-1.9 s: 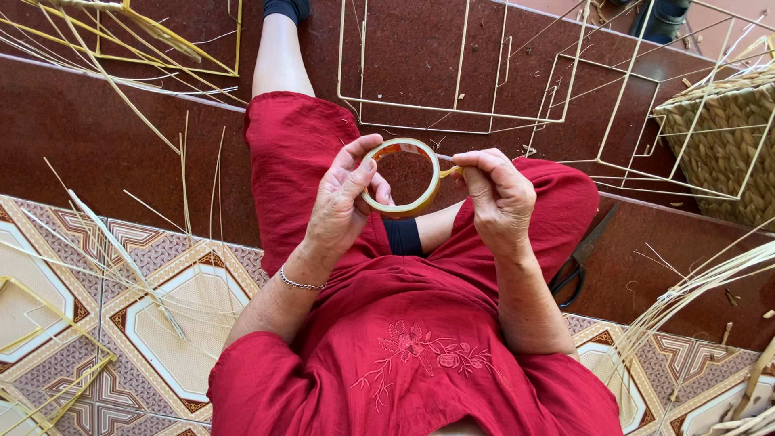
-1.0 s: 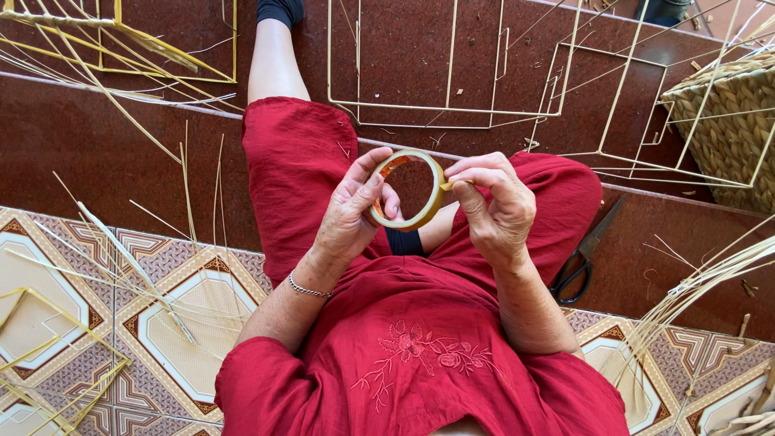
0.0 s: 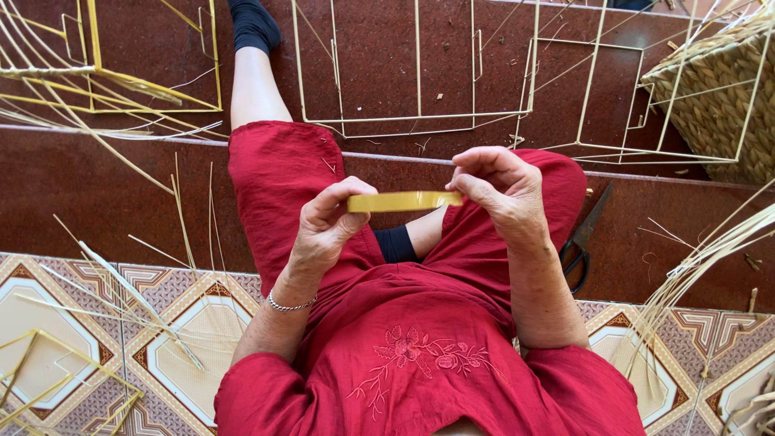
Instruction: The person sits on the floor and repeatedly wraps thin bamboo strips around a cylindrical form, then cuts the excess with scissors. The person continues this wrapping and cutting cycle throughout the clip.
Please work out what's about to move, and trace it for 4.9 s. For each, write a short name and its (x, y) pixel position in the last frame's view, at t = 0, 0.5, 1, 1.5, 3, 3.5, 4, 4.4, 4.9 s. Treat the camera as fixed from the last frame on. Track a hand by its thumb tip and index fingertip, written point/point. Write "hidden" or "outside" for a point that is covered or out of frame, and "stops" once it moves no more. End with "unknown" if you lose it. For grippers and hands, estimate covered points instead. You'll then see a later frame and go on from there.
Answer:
roll of yellow tape: (390, 202) (401, 198) (419, 195) (450, 157) (265, 143) hidden hidden hidden hidden
box-shaped wire frame: (414, 56) (414, 56) (414, 56) (414, 56) (418, 56) (423, 50) (417, 43) (417, 38) (410, 42)
left hand: (367, 215)/(371, 193) (382, 220)/(381, 195) (407, 217)/(405, 196) (453, 162)/(456, 151) (302, 138)/(281, 139) (304, 127)/(303, 115) (345, 144)/(335, 142) stops
right hand: (463, 178)/(459, 162) (477, 185)/(463, 183) (489, 174)/(487, 176) (545, 121)/(544, 121) (543, 118)/(546, 119) (541, 120)/(555, 114) (585, 74)/(573, 66) (475, 105)/(482, 105) (546, 87)/(550, 81)

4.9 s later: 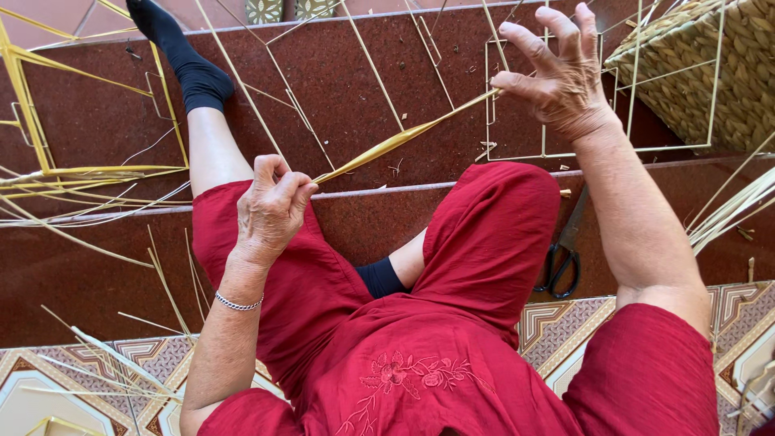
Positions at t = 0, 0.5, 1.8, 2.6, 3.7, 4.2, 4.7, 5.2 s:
roll of yellow tape: hidden hidden hidden (426, 186) (425, 166) (341, 165) (242, 166) hidden
box-shaped wire frame: (363, 70) (364, 66) (340, 59) (335, 72) (359, 64) (379, 64) (383, 61) (373, 61)
left hand: (316, 186)/(303, 184) (314, 182)/(304, 182) (333, 186)/(327, 189) (426, 203)/(422, 164) (436, 193)/(426, 184) (326, 170)/(329, 173) (271, 162)/(246, 169) (279, 146)/(272, 136)
right hand: (504, 92)/(506, 85) (511, 76)/(514, 72) (400, 126)/(414, 119) (445, 144)/(432, 149) (472, 136)/(474, 103) (497, 118)/(502, 97) (498, 119)/(505, 100) (499, 117)/(515, 92)

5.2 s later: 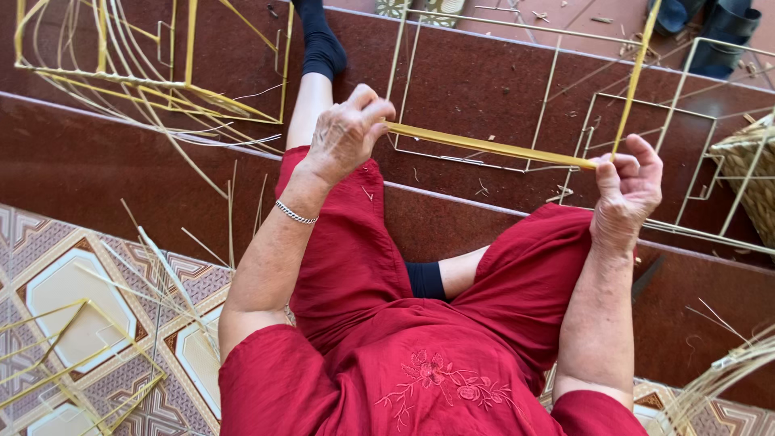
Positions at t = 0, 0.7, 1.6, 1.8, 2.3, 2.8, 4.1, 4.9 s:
roll of yellow tape: hidden hidden hidden hidden (430, 205) (469, 202) (469, 166) (403, 126)
box-shaped wire frame: (509, 75) (491, 60) (479, 53) (475, 53) (475, 43) (477, 34) (474, 59) (504, 65)
left hand: (389, 127)/(388, 116) (413, 162)/(402, 162) (438, 175)/(429, 175) (436, 174)/(426, 175) (443, 179)/(438, 177) (476, 178)/(475, 172) (480, 194)/(468, 187) (397, 113)/(396, 117)
right hand: (602, 162)/(626, 143) (525, 134)/(529, 132) (520, 142)/(521, 135) (517, 133)/(518, 135) (517, 142)/(507, 137) (527, 132)/(515, 127) (546, 145)/(531, 145) (595, 160)/(591, 149)

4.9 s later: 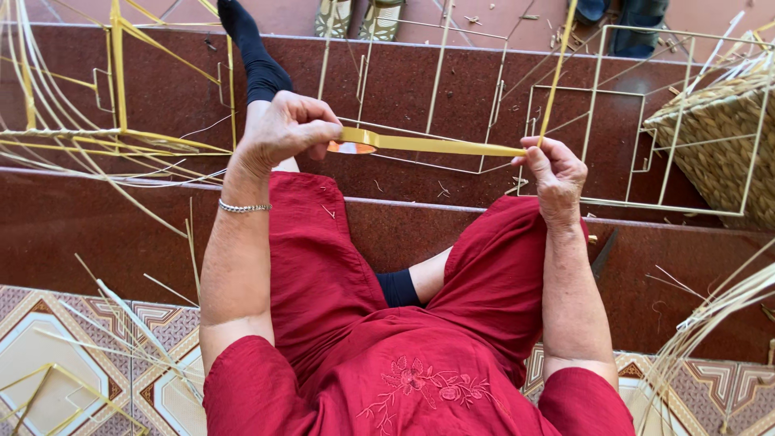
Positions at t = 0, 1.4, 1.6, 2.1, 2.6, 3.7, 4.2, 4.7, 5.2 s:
roll of yellow tape: (348, 140) (329, 164) (319, 164) (294, 164) (297, 160) hidden hidden hidden hidden
box-shaped wire frame: (436, 73) (436, 57) (431, 55) (425, 42) (425, 37) (419, 55) stops
left hand: (339, 129)/(340, 133) (345, 148)/(337, 147) (352, 146)/(349, 148) (341, 158)/(348, 148) (346, 163)/(354, 154) (353, 155)/(348, 155) (357, 156)/(352, 155) (360, 158)/(353, 158) (361, 158)/(360, 156)
right hand: (532, 149)/(527, 140) (556, 103)/(565, 85) (550, 95)/(572, 77) (336, 106)/(337, 107) (337, 80)/(342, 91) (459, 130)/(460, 117) (481, 116)/(486, 116) (540, 105)/(544, 89) (449, 129)/(454, 128)

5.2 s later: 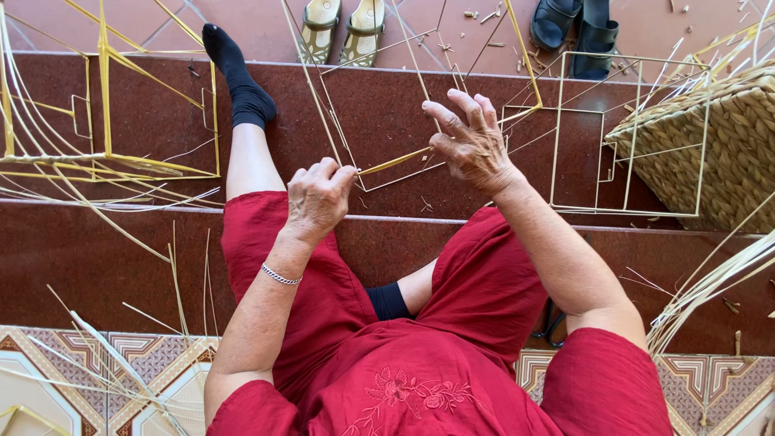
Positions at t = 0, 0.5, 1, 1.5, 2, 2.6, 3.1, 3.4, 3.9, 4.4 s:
roll of yellow tape: hidden (328, 202) (352, 204) (375, 206) (417, 202) (423, 198) (434, 177) (417, 175) (314, 172) (289, 143)
box-shaped wire frame: (409, 75) (386, 62) (395, 73) (391, 55) (402, 65) (395, 94) (407, 93) (430, 98) (437, 95) (430, 93)
left hand: (353, 175)/(352, 174) (378, 196)/(369, 201) (394, 195)/(385, 192) (426, 197)/(419, 182) (456, 202)/(451, 167) (432, 231)/(425, 222) (454, 196)/(439, 189) (412, 173)/(408, 179) (310, 161)/(310, 164) (326, 145)/(297, 143)
right hand: (436, 146)/(440, 145) (436, 154)/(425, 149) (404, 197)/(399, 177) (447, 162)/(440, 167) (471, 157)/(463, 154) (471, 153)/(460, 168) (488, 171)/(489, 154) (517, 166)/(531, 145) (518, 169)/(529, 155) (520, 168)/(531, 154)

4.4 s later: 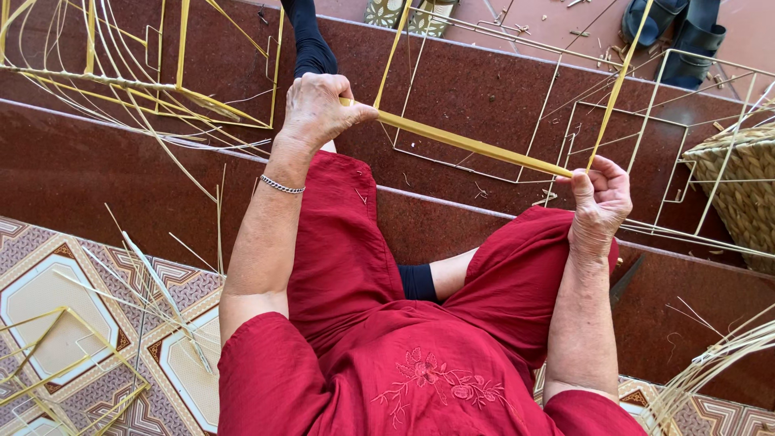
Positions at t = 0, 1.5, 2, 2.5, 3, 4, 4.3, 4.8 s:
roll of yellow tape: (339, 105) hidden hidden hidden hidden (383, 163) (393, 120) (495, 146)
box-shaped wire frame: (496, 75) (494, 60) (502, 55) (508, 37) (501, 38) (501, 44) (509, 56) (461, 51)
left hand: (376, 114)/(346, 107) (401, 140)/(391, 134) (399, 134)/(392, 129) (403, 136)/(397, 133) (401, 139)/(399, 105) (388, 138)/(386, 142) (361, 120)/(376, 135) (471, 140)/(485, 139)
right hand: (578, 173)/(594, 160) (585, 139)/(597, 146) (482, 144)/(482, 130) (476, 136)/(477, 141) (471, 137)/(478, 142) (385, 126)/(401, 127) (429, 70)/(439, 80) (566, 128)/(568, 142)

